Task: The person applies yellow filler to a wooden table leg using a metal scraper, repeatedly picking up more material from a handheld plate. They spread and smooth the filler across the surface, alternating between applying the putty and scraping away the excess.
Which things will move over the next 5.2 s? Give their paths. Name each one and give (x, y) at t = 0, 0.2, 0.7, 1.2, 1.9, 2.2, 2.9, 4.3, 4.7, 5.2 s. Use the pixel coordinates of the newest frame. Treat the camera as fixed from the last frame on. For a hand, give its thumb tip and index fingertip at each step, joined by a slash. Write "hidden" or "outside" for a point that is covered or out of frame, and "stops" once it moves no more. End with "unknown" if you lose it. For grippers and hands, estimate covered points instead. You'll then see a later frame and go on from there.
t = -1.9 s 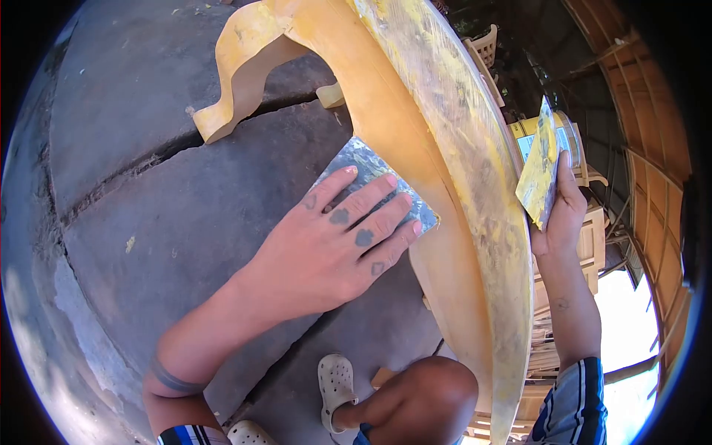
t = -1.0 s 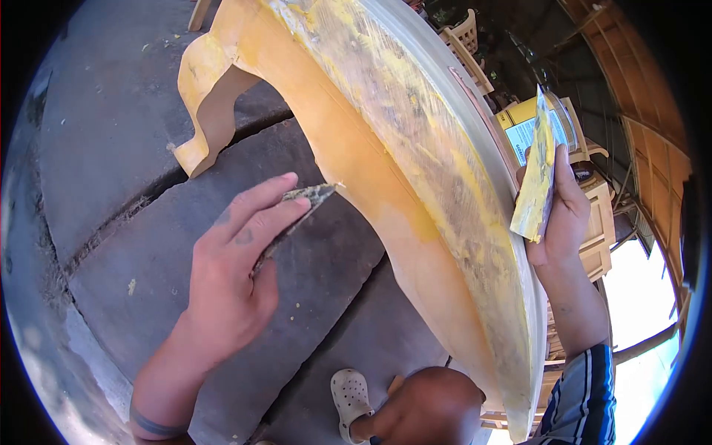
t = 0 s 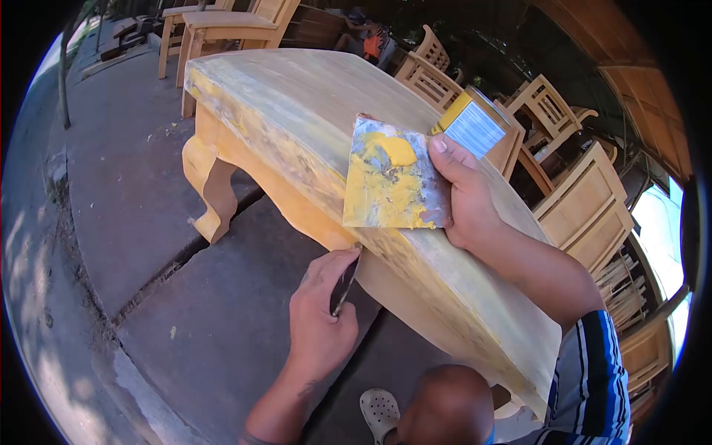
dark metal scraper: (345, 283) (388, 321) (326, 241) (265, 254) (285, 270) (351, 296) (252, 249) (269, 237) (252, 238) (342, 303)
metal plate with yellow filler: (395, 178) (411, 165) (429, 155) (435, 150) (432, 148) (435, 147) (436, 148) (437, 153) (435, 151) (431, 153)
left hand: (341, 304)/(355, 253) (362, 351)/(392, 322) (350, 288)/(365, 275) (257, 279)/(268, 232) (282, 307)/(283, 259) (366, 317)/(371, 280) (254, 266)/(250, 226) (273, 258)/(273, 223) (249, 268)/(248, 227) (349, 323)/(360, 286)
right hand: (434, 135)/(417, 150) (435, 142)/(409, 144) (434, 136)/(413, 139) (447, 134)/(425, 133) (447, 130)/(422, 130) (446, 134)/(423, 129) (449, 137)/(428, 131) (450, 137)/(425, 131) (447, 139)/(425, 134) (446, 140)/(424, 138)

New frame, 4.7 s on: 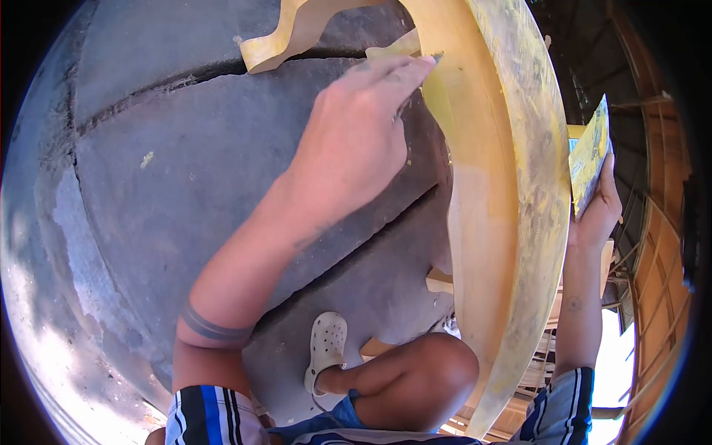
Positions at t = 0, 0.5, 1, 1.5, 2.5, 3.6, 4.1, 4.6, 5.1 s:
dark metal scraper: (421, 76) (449, 224) (439, 273) (432, 219) hidden (454, 262) (458, 303) (460, 337) (398, 195)
metal plate with yellow filler: (590, 156) (589, 155) (588, 156) (586, 155) (586, 153) (587, 145) (591, 170) (586, 155) (579, 132)
left hand: (377, 109)/(426, 61) (440, 251)/(488, 219) (438, 300)/(482, 277) (431, 252)/(472, 219) (451, 87)/(493, 64) (442, 281)/(479, 261) (443, 156)/(479, 129) (446, 355)/(479, 336) (391, 203)/(411, 163)
right hand: (608, 160)/(590, 138) (609, 161)/(591, 141) (607, 160)/(590, 142) (611, 158)/(591, 138) (613, 157)/(593, 139) (607, 157)/(595, 133) (623, 160)/(609, 145) (615, 146)/(598, 128) (609, 142)/(593, 120)

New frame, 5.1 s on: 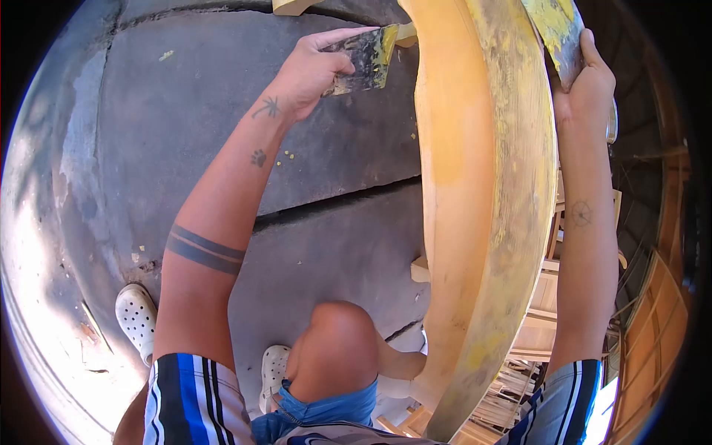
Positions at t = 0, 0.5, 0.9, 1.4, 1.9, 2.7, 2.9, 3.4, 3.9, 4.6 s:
dark metal scraper: (359, 60) (445, 171) (395, 48) (424, 225) (416, 153) (431, 234) (395, 93) hidden hidden hidden
metal plate with yellow filler: (555, 33) (571, 31) (552, 23) (552, 30) (555, 20) (550, 17) (524, 9) hidden (660, 316) (624, 335)
left hand: (350, 63)/(375, 35) (460, 206)/(492, 167) (367, 67)/(408, 33) (409, 250)/(460, 223) (445, 190)/(462, 162) (429, 266)/(476, 239) (360, 146)/(410, 45) unknown
right hand: (586, 36)/(568, 24) (593, 35)/(572, 27) (581, 30)/(560, 25) (575, 32)/(551, 23) (577, 28)/(551, 17) (586, 29)/(561, 15) (572, 25)/(551, 11) unknown

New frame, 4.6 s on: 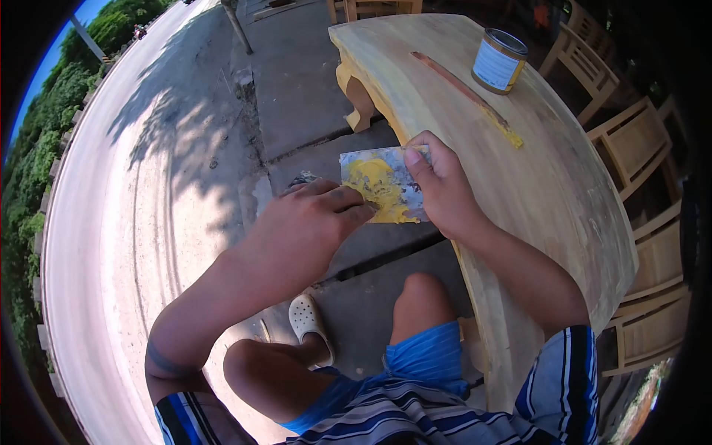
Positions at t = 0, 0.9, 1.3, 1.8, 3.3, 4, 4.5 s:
dark metal scraper: (317, 187) (396, 159) (383, 150) (403, 174) (382, 151) (390, 161) (368, 178)
metal plate with yellow filler: (385, 186) (478, 136) (486, 136) (479, 130) (487, 122) (485, 125) (474, 132)
left hand: (315, 226)/(366, 206) (404, 176)/(404, 149) (388, 161)/(391, 137) (407, 189)/(411, 165) (385, 169)/(390, 163) (389, 184)/(395, 176) (365, 180)/(375, 165)
right hand: (408, 148)/(405, 159) (482, 126)/(480, 128) (489, 127)/(486, 127) (483, 128)/(474, 125) (491, 128)/(484, 128) (487, 125)/(480, 123) (482, 124)/(477, 120)

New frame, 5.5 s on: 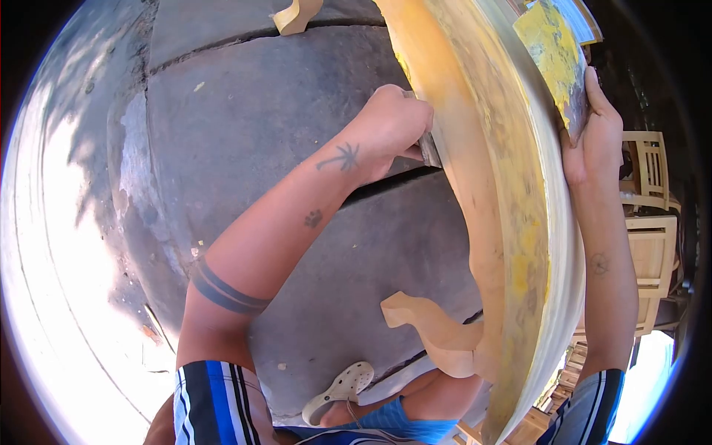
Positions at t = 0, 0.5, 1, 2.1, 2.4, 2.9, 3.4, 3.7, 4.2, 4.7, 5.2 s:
dark metal scraper: (426, 142) (383, 56) (405, 47) (435, 222) (444, 154) (386, 72) (464, 299) (376, 134) (399, 167) (425, 129) (434, 141)
metal plate with yellow filler: (554, 67) (554, 66) (562, 65) (566, 61) (573, 60) (575, 63) (584, 79) (570, 63) (573, 58) (586, 70) (575, 63)
left hand: (429, 121)/(442, 125) (367, 78)/(388, 45) (393, 68)/(406, 32) (411, 240)/(450, 203) (453, 177)/(462, 135) (380, 83)/(409, 54) (447, 306)/(485, 281) (371, 140)/(375, 114) (393, 184)/(407, 140) (422, 166)/(449, 159) (425, 171)/(440, 165)
right hand: (589, 71)/(569, 58) (590, 68)/(570, 54) (594, 74)/(573, 59) (590, 70)/(573, 60) (590, 68)/(574, 57) (591, 70)/(571, 59) (600, 85)/(577, 65) (590, 74)/(571, 64) (588, 73)/(565, 59) (597, 79)/(571, 67) (572, 61)/(568, 64)

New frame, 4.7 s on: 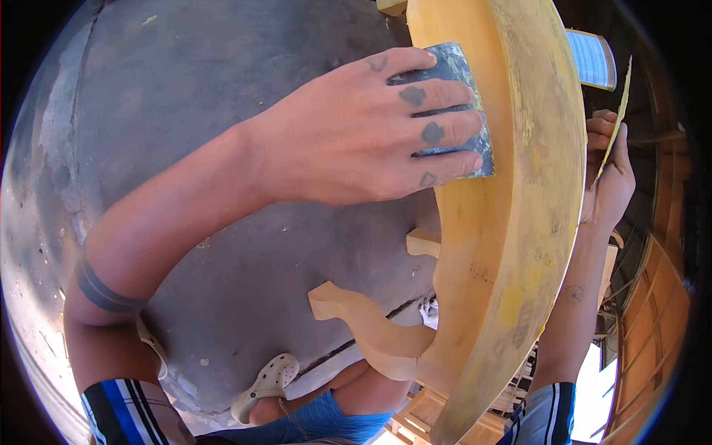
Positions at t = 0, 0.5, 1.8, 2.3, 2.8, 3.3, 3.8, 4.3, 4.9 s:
dark metal scraper: (445, 111) (422, 127) (414, 64) (487, 129) (463, 125) (450, 142) (489, 95) (464, 185) (439, 203)
metal plate with yellow filler: (616, 117) (618, 110) (587, 107) (575, 111) (580, 109) (590, 102) (583, 114) (575, 125) hidden
left hand: (426, 158)/(468, 159) (405, 160)/(426, 157) (372, 67)/(427, 55) (453, 126)/(495, 115) (455, 168)/(480, 160) (436, 174)/(451, 172) (481, 108)/(512, 99) (458, 237)/(482, 223) (424, 236)/(444, 231)
right hand: (624, 129)/(603, 107) (613, 105)/(611, 108) (597, 115)/(580, 101) (592, 113)/(573, 99) (597, 110)/(580, 97) (596, 117)/(579, 103) (594, 102)/(573, 86) (592, 98)/(570, 78) (592, 104)/(570, 87)

